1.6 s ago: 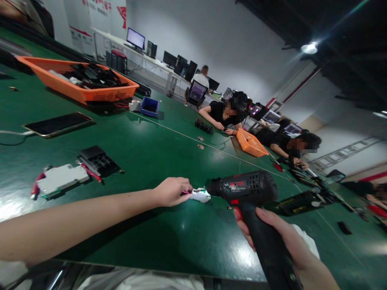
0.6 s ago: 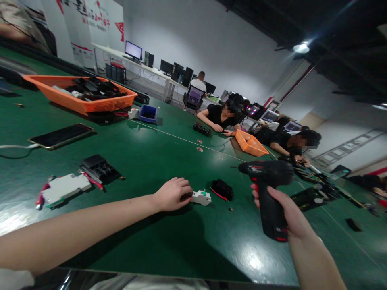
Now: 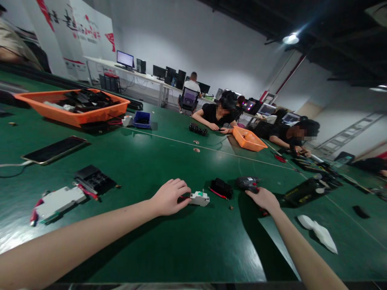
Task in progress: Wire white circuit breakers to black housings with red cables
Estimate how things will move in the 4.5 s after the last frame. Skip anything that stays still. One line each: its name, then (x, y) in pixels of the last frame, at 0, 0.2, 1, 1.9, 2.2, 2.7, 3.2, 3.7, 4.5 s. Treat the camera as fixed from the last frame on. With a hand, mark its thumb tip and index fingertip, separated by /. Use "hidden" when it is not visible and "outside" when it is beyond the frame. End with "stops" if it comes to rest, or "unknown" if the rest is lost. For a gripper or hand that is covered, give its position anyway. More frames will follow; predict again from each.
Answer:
red cable with ring terminal: (218, 194) (218, 194) (219, 193) (222, 209) (221, 204) stops
right hand: (247, 189)/(254, 194) (248, 190)/(256, 193) (223, 196)/(220, 193) (228, 210)/(227, 210) (227, 206)/(224, 205) (224, 205)/(221, 203) (222, 204)/(219, 204) (222, 206)/(221, 197) (250, 188)/(254, 189)

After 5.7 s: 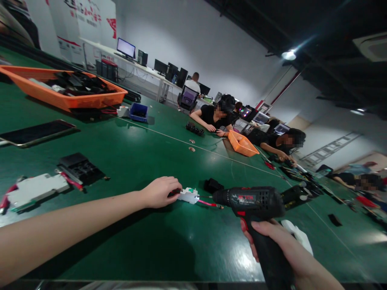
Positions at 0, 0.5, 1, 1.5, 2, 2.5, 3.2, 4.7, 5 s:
black and red cordless drill: (257, 217) (263, 212) (247, 187) (242, 188) (248, 192) stops
white circuit breaker: (189, 196) (189, 195) (189, 195) (189, 195) (189, 195) (193, 195) (186, 196) (176, 195) (175, 190)
red cable with ring terminal: (209, 204) (209, 204) (209, 204) (209, 204) (209, 204) (209, 204) (202, 209) (196, 203) (194, 197)
red cable with ring terminal: hidden hidden hidden hidden (180, 191) (176, 188) (171, 185) (158, 186) (155, 184)
black plastic housing: (213, 186) (213, 186) (213, 186) (213, 186) (213, 186) (215, 189) (215, 189) (222, 187) (224, 189)
left hand: (180, 195)/(182, 193) (179, 195)/(181, 193) (181, 196)/(183, 190) (183, 195)/(186, 188) (183, 193)/(188, 186) (189, 195)/(201, 190) (196, 202)/(199, 200) (189, 200)/(190, 198) (187, 194)/(187, 192)
right hand: (248, 219)/(243, 225) (258, 212)/(244, 214) (241, 188)/(246, 192) (239, 190)/(245, 186) (220, 196)/(221, 181) (221, 196)/(222, 182) (221, 195)/(222, 182) (224, 193)/(231, 179) (225, 194)/(233, 179)

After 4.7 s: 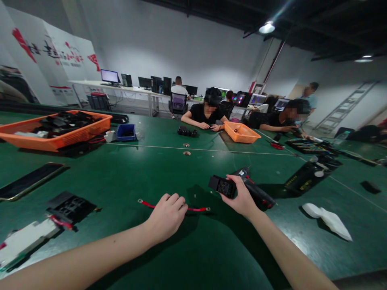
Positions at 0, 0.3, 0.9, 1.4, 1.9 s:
white circuit breaker: (174, 208) (172, 203) stops
red cable with ring terminal: (198, 210) (195, 204) stops
black plastic housing: (223, 186) (224, 188) (220, 192) (219, 201) (213, 203)
left hand: (185, 211)/(186, 208) (182, 205)/(183, 203) stops
right hand: (224, 193)/(226, 176) (224, 194)/(228, 176) (222, 200)/(218, 183) (223, 210)/(215, 194) (216, 212)/(209, 196)

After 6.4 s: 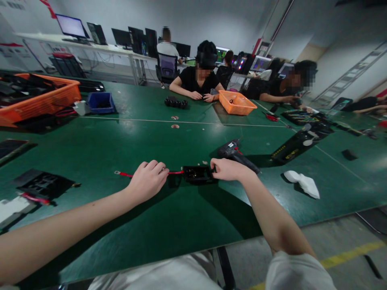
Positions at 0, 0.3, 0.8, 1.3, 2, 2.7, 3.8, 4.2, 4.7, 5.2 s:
left hand: (166, 175)/(168, 172) (165, 174)/(168, 172) (163, 175)/(166, 172) (164, 176)/(167, 172) (163, 176)/(167, 172) (165, 177)/(171, 171) (175, 225)/(169, 224) (175, 225)/(169, 224) (175, 221)/(169, 220) (163, 177)/(171, 173)
right hand: (215, 174)/(214, 171) (214, 170)/(213, 169) (208, 162)/(207, 164) (205, 163)/(204, 164) (204, 163)/(204, 163) (204, 163)/(204, 163) (205, 163)/(204, 163) (205, 163)/(204, 163) (205, 163)/(204, 163) (204, 160)/(203, 159)

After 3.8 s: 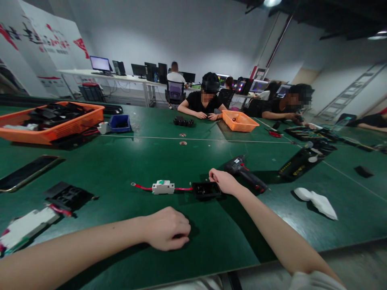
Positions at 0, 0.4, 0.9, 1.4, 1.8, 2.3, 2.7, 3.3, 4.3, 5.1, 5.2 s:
left hand: (186, 242)/(180, 241) (186, 241)/(180, 240) (186, 237)/(180, 236) (174, 192)/(181, 187) stops

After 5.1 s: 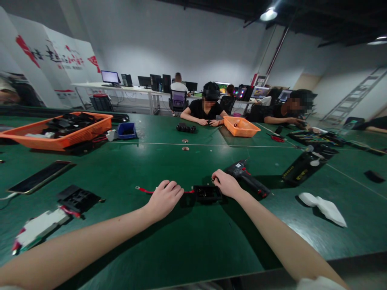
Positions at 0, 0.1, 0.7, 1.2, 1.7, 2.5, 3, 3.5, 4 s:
right hand: (215, 179)/(214, 180) (215, 180)/(214, 180) (215, 181)/(215, 180) (215, 178)/(217, 177) (206, 187)/(206, 184) (199, 189)/(201, 189) (198, 187)/(201, 188) (217, 184)/(218, 181) (238, 179)/(245, 177)

